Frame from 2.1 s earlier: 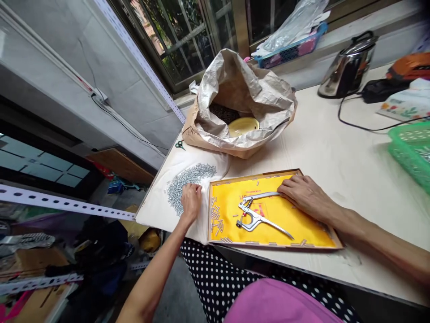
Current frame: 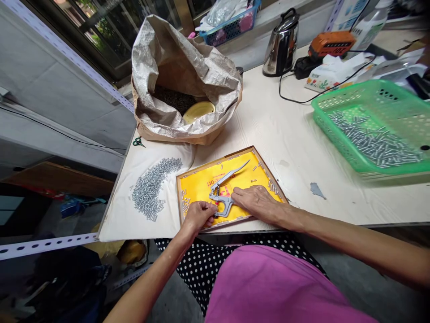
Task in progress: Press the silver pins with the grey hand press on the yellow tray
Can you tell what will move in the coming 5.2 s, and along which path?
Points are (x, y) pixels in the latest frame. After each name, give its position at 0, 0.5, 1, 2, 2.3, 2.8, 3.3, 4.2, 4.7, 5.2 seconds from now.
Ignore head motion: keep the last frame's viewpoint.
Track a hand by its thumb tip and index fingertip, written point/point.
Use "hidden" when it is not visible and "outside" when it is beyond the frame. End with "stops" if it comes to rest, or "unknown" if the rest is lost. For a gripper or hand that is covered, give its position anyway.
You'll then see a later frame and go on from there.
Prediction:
grey metal hand press: (227, 201) (227, 201) (228, 201) (230, 191) (224, 188) (219, 192) (218, 195) (229, 197) stops
left hand: (221, 207)/(215, 212) (222, 209)/(217, 213) (220, 209)/(214, 216) (236, 190)/(232, 192) (237, 195)/(235, 184) (232, 203)/(233, 196) (158, 188)/(161, 188) (162, 183)/(166, 184) (211, 194)/(209, 194) (217, 201)/(216, 205)
right hand: (238, 201)/(235, 202) (236, 206)/(228, 178) (236, 202)/(228, 180) (236, 189)/(238, 189) (238, 194)/(232, 177) (234, 170)/(234, 170) (229, 197)/(235, 201) (241, 199)/(245, 201) stops

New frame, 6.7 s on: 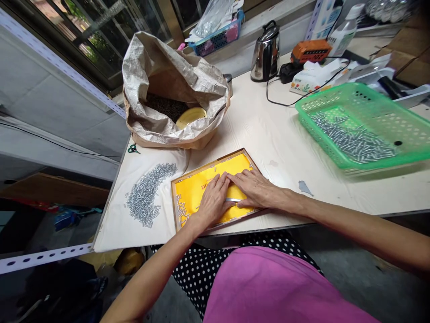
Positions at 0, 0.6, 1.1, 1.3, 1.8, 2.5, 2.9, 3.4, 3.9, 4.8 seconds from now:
left hand: (234, 203)/(232, 182) (234, 188)/(229, 188) (237, 197)/(238, 191) (241, 201)/(239, 202) (234, 201)/(233, 196) (155, 196)/(158, 199) (181, 194)/(182, 190) (212, 206)/(210, 206) (215, 209)/(210, 209) (217, 214)/(211, 212)
right hand: (237, 202)/(228, 178) (234, 188)/(237, 185) (234, 181)/(231, 171) (232, 168)/(234, 171) (236, 172)/(241, 176) (229, 204)/(232, 202) (231, 199)/(232, 203) (228, 198)/(231, 201) (230, 199)/(229, 200) (231, 204)/(223, 179)

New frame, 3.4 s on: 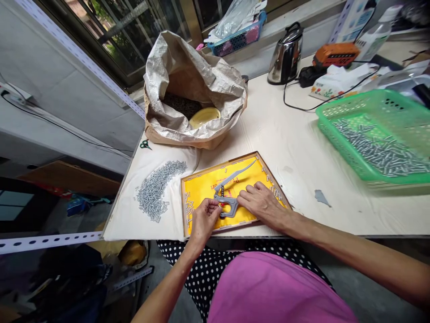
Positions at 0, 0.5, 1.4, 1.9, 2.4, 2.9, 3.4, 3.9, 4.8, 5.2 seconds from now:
grey metal hand press: (232, 202) (232, 203) (232, 204) (232, 203) (236, 196) (225, 193) (221, 200) (228, 197) (226, 203) (227, 203)
left hand: (222, 207)/(219, 206) (224, 210)/(219, 209) (226, 215)/(219, 212) (232, 210)/(231, 195) (236, 202)/(235, 192) (235, 201)/(237, 201) (219, 204)/(222, 199) (167, 204)/(170, 208) (213, 205)/(215, 208) (215, 206)/(216, 212)
right hand: (239, 200)/(241, 203) (240, 201)/(239, 202) (240, 206)/(233, 180) (241, 205)/(231, 186) (245, 202)/(241, 187) (241, 199)/(232, 184) (235, 177)/(239, 180) (244, 175)/(249, 177) (239, 204)/(240, 209) (238, 203)/(239, 208)

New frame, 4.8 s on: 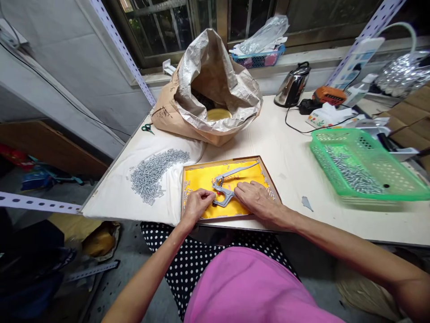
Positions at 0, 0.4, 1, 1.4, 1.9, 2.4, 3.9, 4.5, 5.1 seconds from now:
left hand: (214, 195)/(214, 198) (215, 196)/(214, 202) (214, 198)/(211, 206) (215, 199)/(212, 207) (217, 200)/(213, 210) (215, 203)/(214, 211) (238, 201)/(237, 201) (162, 178)/(161, 181) (161, 178)/(161, 181)
right hand: (240, 197)/(239, 201) (239, 196)/(238, 201) (233, 198)/(233, 190) (236, 192)/(235, 196) (237, 193)/(235, 198) (236, 201)/(228, 175) (241, 183)/(238, 178) (235, 190)/(236, 190) (243, 196)/(241, 201)

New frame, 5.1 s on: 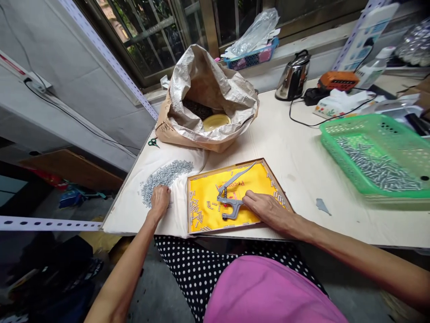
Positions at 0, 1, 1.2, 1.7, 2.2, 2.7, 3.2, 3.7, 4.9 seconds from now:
grey metal hand press: (235, 204) (236, 203) (236, 203) (236, 204) (235, 205) (241, 195) (236, 192) (231, 196) (237, 201)
left hand: (168, 190)/(169, 193) (229, 208)/(224, 213) (230, 211)/(225, 216) (229, 213)/(225, 218) (228, 208)/(225, 210) (249, 205)/(247, 187) (244, 201)/(243, 191) (248, 207)/(248, 205) (184, 186)/(185, 186)
right hand: (248, 204)/(247, 210) (248, 203)/(244, 204) (247, 203)/(244, 206) (247, 209)/(239, 181) (246, 206)/(241, 188) (254, 205)/(253, 189) (249, 203)/(248, 184) (246, 181)/(249, 180) (250, 207)/(252, 206)

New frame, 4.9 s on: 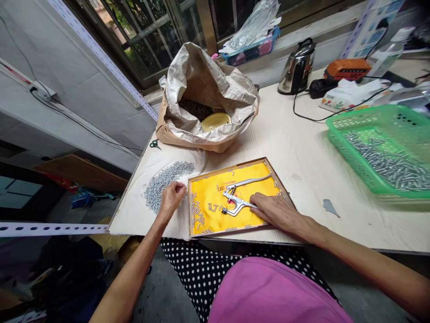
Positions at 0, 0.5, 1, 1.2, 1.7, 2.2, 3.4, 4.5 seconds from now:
grey metal hand press: (239, 203) (239, 202) (239, 202) (239, 203) (239, 203) (244, 194) (232, 200) (234, 204)
left hand: (185, 188)/(186, 188) (230, 205)/(225, 209) (230, 209)/(227, 217) (232, 210)/(229, 216) (229, 210)/(227, 218) (252, 203)/(252, 186) (260, 212)/(258, 214) (171, 188)/(171, 192)
right hand: (253, 208)/(254, 208) (256, 204)/(251, 206) (254, 203)/(251, 204) (250, 208)/(248, 190) (251, 205)/(248, 184) (256, 205)/(254, 186) (250, 176)/(250, 178) (241, 205)/(245, 206)

